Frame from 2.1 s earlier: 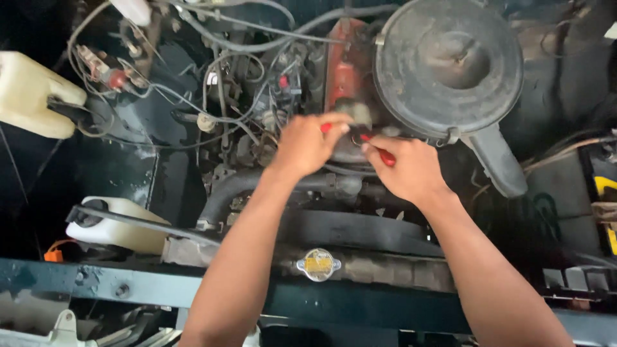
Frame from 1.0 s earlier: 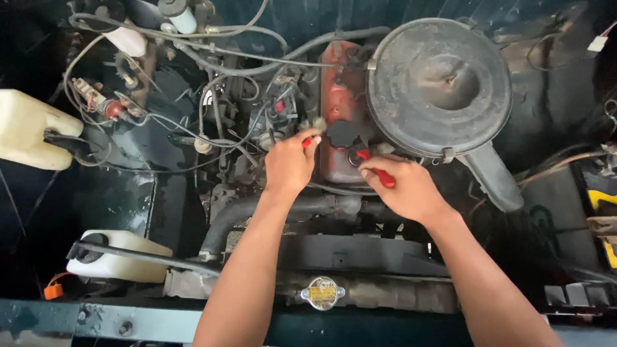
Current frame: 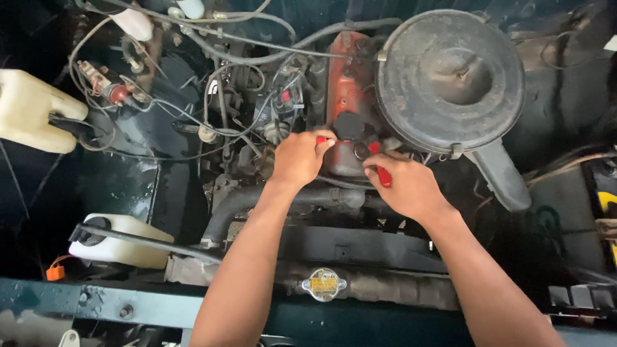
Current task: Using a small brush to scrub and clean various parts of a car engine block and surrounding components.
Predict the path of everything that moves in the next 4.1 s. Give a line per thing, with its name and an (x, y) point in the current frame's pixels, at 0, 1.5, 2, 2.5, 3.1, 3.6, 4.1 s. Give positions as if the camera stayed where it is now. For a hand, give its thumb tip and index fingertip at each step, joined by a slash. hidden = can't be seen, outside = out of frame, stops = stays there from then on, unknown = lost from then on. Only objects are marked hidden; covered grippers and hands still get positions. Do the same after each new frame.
pale-bristled brush with red-tipped handle: (323, 139) (323, 141) (323, 145) (322, 136) (326, 138) (324, 133) (325, 120)
black-bristled brush with red handle: (378, 160) (386, 156) (374, 160) (395, 168) (388, 164) (383, 154) (406, 146)
left hand: (330, 143)/(333, 143) (325, 147)/(330, 145) (318, 153)/(325, 152) (325, 144)/(328, 146) (325, 146)/(329, 151) (324, 141)/(333, 141) (333, 128)/(335, 126)
right hand: (372, 173)/(367, 166) (383, 165)/(379, 159) (373, 169)/(366, 163) (386, 171)/(381, 173) (385, 170)/(380, 166) (374, 159)/(371, 155) (383, 143)/(390, 145)

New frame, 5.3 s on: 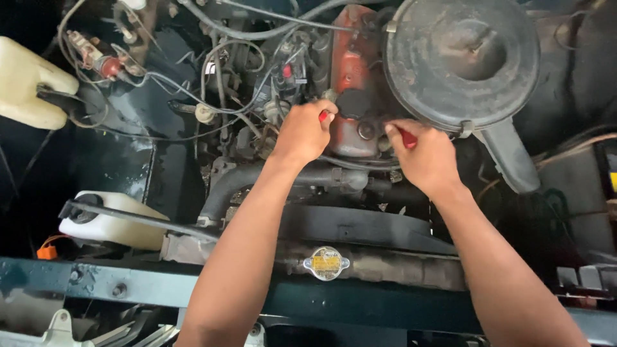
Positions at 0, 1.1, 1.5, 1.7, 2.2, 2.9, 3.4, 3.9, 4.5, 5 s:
pale-bristled brush with red-tipped handle: (326, 108) (324, 112) (329, 88) (359, 119) (359, 115) (339, 103) (348, 109) (350, 108) (336, 104) (332, 100)
black-bristled brush with red handle: (403, 135) (378, 140) stops
left hand: (328, 116)/(335, 116) (332, 118)/(338, 114) (333, 93)/(338, 84) (361, 127)/(375, 123) (353, 131)/(371, 122) (339, 117)/(347, 109) (342, 130)/(356, 117) (345, 130)/(354, 123) (336, 118)/(342, 114) (333, 118)/(340, 111)
right hand: (390, 132)/(390, 127) (372, 149)/(371, 144) (370, 150)/(370, 146) (371, 149)/(371, 144) (367, 150)/(369, 145) stops

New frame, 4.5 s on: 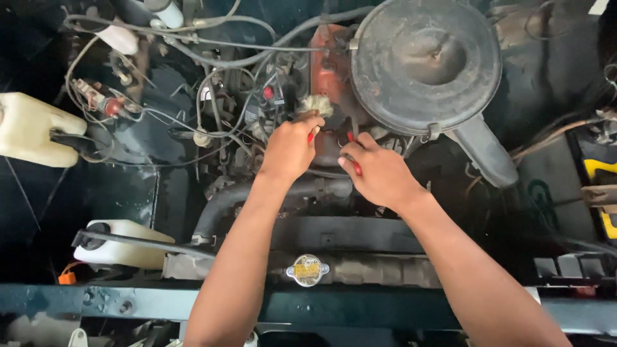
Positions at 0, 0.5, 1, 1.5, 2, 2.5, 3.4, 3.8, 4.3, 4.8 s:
pale-bristled brush with red-tipped handle: (313, 120) (311, 116) (325, 118) (330, 122) (321, 120) (322, 127) (320, 125) (320, 121) stops
left hand: (314, 133)/(321, 128) (313, 132)/(320, 125) (328, 131)/(335, 123) (329, 144)/(342, 128) (320, 137)/(328, 130) (320, 144)/(329, 136) (319, 143)/(328, 135) (318, 140)/(327, 130) (322, 133)/(331, 129) (318, 132)/(330, 128)

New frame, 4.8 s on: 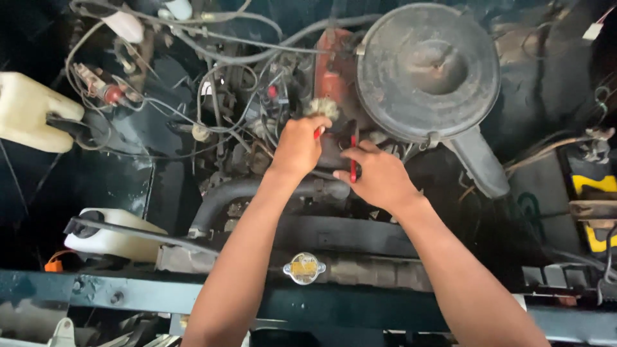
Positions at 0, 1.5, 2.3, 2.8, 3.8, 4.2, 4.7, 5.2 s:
pale-bristled brush with red-tipped handle: (321, 120) (305, 91) (304, 94) (292, 94) (304, 97) stops
black-bristled brush with red handle: (353, 154) (353, 140) (334, 147) (341, 127) (345, 133) (353, 132) (345, 132) (344, 133)
left hand: (320, 133)/(331, 131) (311, 103)/(317, 89) (321, 105)/(310, 87) (298, 86)/(299, 82) (311, 94)/(315, 86) stops
right hand: (340, 174)/(344, 157) (350, 147)/(344, 134) (320, 150)/(328, 144) (333, 130)/(334, 123) (339, 140)/(333, 135) (347, 140)/(345, 133) (342, 140)/(335, 132) (341, 140)/(333, 133)

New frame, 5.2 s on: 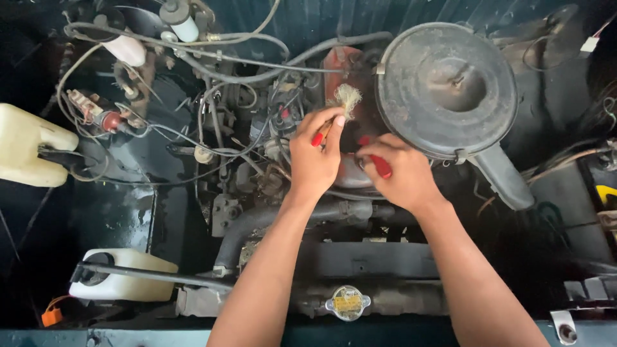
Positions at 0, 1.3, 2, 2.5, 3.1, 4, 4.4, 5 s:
pale-bristled brush with red-tipped handle: (333, 118) (336, 120) (335, 119) (337, 121) (334, 119) (335, 129) (344, 142) (343, 143)
black-bristled brush with red handle: (372, 154) (371, 152) (372, 160) (379, 158) (370, 152) (377, 175) (372, 178) (372, 178)
left hand: (342, 117)/(345, 109) (345, 120)/(348, 111) (343, 119)/(346, 112) (345, 120)/(347, 113) (342, 120)/(344, 113) (344, 137)/(348, 126) (348, 150)/(354, 144) (342, 156)/(349, 149)
right hand: (369, 161)/(359, 155) (368, 159)/(357, 154) (368, 167)/(364, 161) (372, 164)/(367, 159) (362, 154)/(357, 151) (369, 173)/(381, 184) (362, 178)/(368, 187) (361, 175)/(374, 188)

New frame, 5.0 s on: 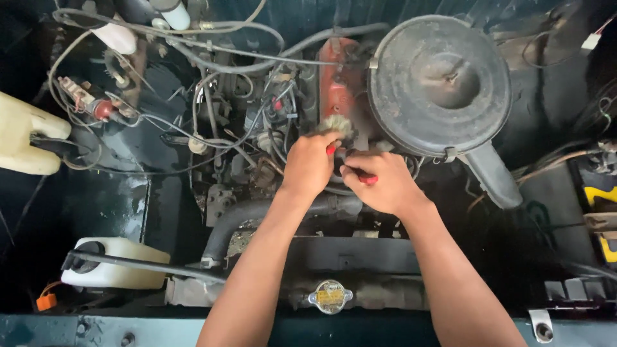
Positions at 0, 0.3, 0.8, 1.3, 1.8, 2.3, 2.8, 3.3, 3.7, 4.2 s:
black-bristled brush with red handle: (361, 173) (359, 173) (357, 167) (355, 173) (365, 166) (372, 141) (371, 139) (373, 149) (369, 150) (368, 153)
left hand: (333, 150)/(341, 143) (336, 152)/(341, 143) (335, 145)/(340, 139) (335, 147)/(343, 139) (334, 139)/(335, 137) (335, 141)/(336, 141) (332, 135)/(338, 130) (335, 134)/(340, 130) (335, 145)/(341, 136) (341, 151)/(345, 146)
right hand: (349, 170)/(362, 184) (346, 172)/(354, 182) (350, 171)/(362, 184) (343, 171)/(349, 183) (356, 167)/(358, 170) (362, 142)/(361, 140) (363, 144)/(359, 134) (361, 149)/(367, 141) (360, 150)/(364, 142) (362, 154)/(363, 144)

